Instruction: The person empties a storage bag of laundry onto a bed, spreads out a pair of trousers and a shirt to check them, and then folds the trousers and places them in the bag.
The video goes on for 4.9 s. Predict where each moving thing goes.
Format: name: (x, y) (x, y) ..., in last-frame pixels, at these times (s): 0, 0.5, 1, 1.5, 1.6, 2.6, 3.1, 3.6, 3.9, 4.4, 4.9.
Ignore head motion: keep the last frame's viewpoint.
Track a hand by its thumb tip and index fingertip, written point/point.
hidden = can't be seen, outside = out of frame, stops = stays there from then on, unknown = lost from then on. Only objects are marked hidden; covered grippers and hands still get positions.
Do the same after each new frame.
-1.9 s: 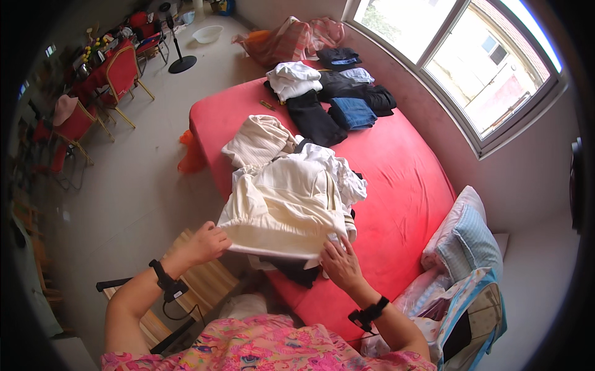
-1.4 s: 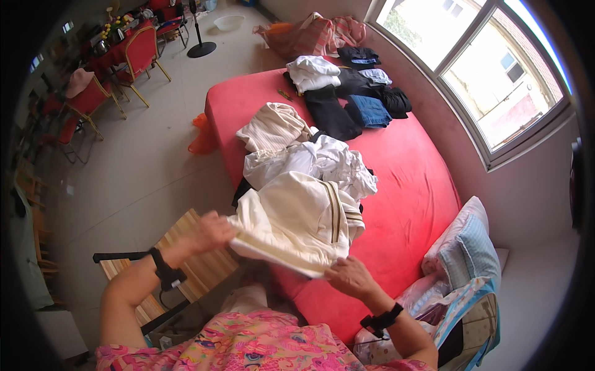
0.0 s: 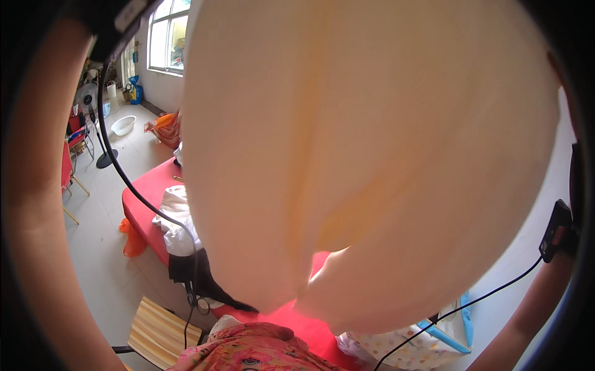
cream trousers with brown side stripes: hidden (323, 188) (312, 179) (297, 168) (295, 173) (253, 289) (254, 294) (242, 298) (237, 298) (238, 253) (265, 260)

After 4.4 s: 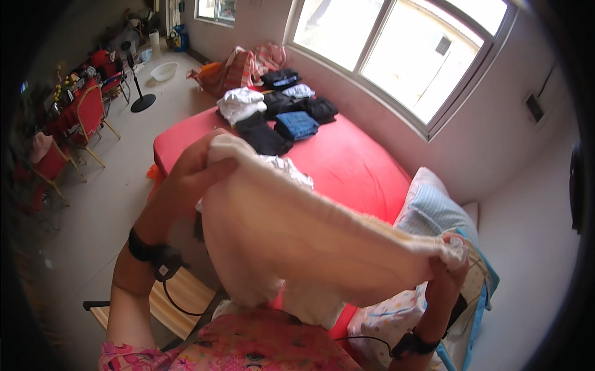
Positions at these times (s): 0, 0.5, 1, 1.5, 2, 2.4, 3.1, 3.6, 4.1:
cream trousers with brown side stripes: (302, 241) (313, 240) (300, 229) (359, 178) (443, 164) (388, 158) (400, 140) (426, 163) (397, 191)
left hand: (240, 164)/(248, 150) (327, 167)/(326, 163) (318, 185)/(327, 186) (394, 104)/(400, 88) unknown
right hand: (431, 253)/(440, 244) (337, 165)/(347, 166) (337, 188)/(352, 170) (474, 128)/(484, 90) unknown

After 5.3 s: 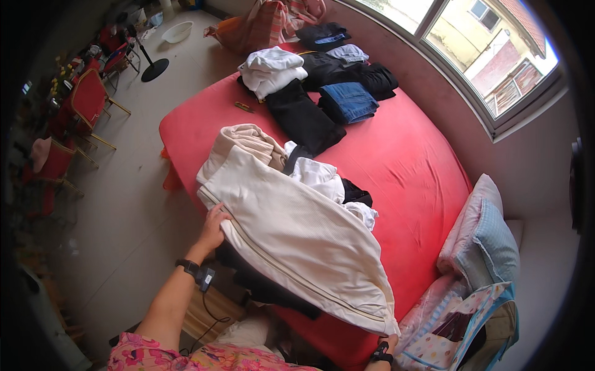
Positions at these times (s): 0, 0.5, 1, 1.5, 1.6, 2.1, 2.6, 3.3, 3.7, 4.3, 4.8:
cream trousers with brown side stripes: (297, 241) (296, 240) (290, 239) (316, 192) (314, 195) (287, 236) (300, 234) (412, 311) (424, 322) (411, 363) outside
left hand: (220, 224)/(227, 217) (208, 199)/(216, 201) (190, 184)/(198, 182) (136, 98)/(149, 93) (119, 105)/(132, 98) (148, 207)/(155, 205) (153, 142)/(162, 135) (419, 315)/(441, 300) (424, 341)/(459, 320) (376, 351)/(407, 317) (372, 349)/(386, 338)
right hand: (393, 329)/(392, 325) (399, 328)/(395, 324) (410, 331)/(403, 329) (493, 289)/(489, 282) (492, 291)/(488, 282) (387, 301)/(384, 299) (405, 279)/(411, 276) (442, 323)/(455, 309) (467, 326)/(482, 313) outside/(463, 365) outside/(464, 367)

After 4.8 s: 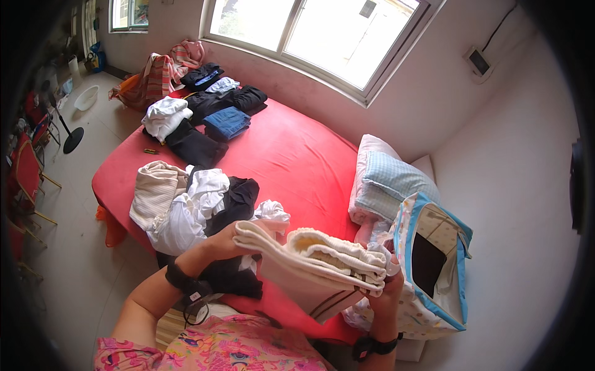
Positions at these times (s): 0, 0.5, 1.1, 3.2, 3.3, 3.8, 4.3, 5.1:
cream trousers with brown side stripes: (314, 269) (316, 249) (323, 268) (290, 300) (289, 300) (293, 277) (290, 282) (292, 274)
left hand: (265, 255)/(273, 245) (288, 216)/(294, 210) (272, 277)/(288, 268) (271, 275)/(280, 263) (268, 290)/(280, 281) (259, 273)/(259, 279) (265, 285)/(261, 275) (274, 286)/(277, 270)
right hand: (356, 279)/(374, 248) (363, 246)/(373, 227) (364, 284)/(374, 264) outside outside (304, 278)/(300, 280) (305, 325)/(310, 323) (293, 277)/(297, 272)

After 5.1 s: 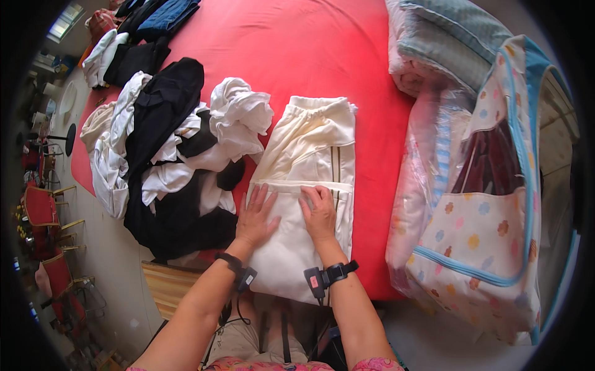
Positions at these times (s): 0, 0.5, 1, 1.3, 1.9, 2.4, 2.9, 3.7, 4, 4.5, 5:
cream trousers with brown side stripes: (302, 195) (299, 203) (301, 201) (300, 207) (296, 237) (300, 222) (300, 223) (289, 258) (295, 253) (305, 219) (300, 214)
left hand: (278, 218)/(275, 192) (260, 237)/(259, 211) (260, 282)/(254, 265) (260, 292)/(263, 282) (245, 292)/(249, 278) (256, 230)/(253, 234) (256, 248)/(247, 236) (240, 280)/(242, 279) (231, 227)/(247, 237) (267, 218)/(259, 208) (265, 210)/(264, 190)
right hand: (304, 201)/(308, 190) (320, 249)/(331, 233) (325, 292)/(348, 280) (328, 295)/(337, 283) (336, 299)/(342, 287) (350, 245)/(353, 240) (338, 259)/(348, 254) (328, 297)/(324, 294) (360, 270)/(349, 273) (345, 231)/(362, 228) (323, 244)/(334, 237)

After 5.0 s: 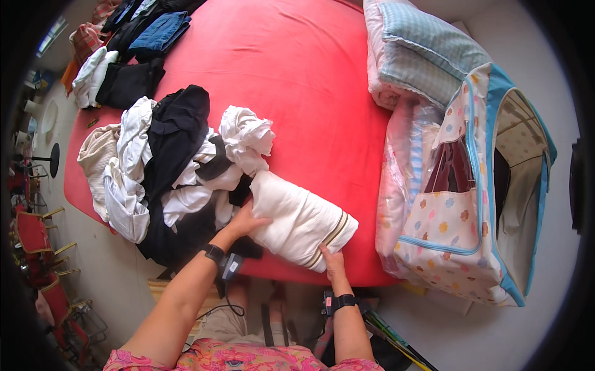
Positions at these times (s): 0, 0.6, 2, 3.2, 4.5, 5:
cream trousers with brown side stripes: (299, 221) (297, 217) (268, 223) (340, 122) (323, 71) (311, 73)
left hand: (271, 220)/(266, 203) (246, 193)/(239, 200) (261, 236)/(272, 234) (237, 213)/(254, 218) (197, 265)/(208, 267) (141, 213)/(118, 212)
right hand: (321, 244)/(328, 237) (329, 224)/(355, 226) (309, 267)/(303, 257) (381, 163)/(366, 150) (353, 125)/(356, 102) (252, 225)/(249, 199)

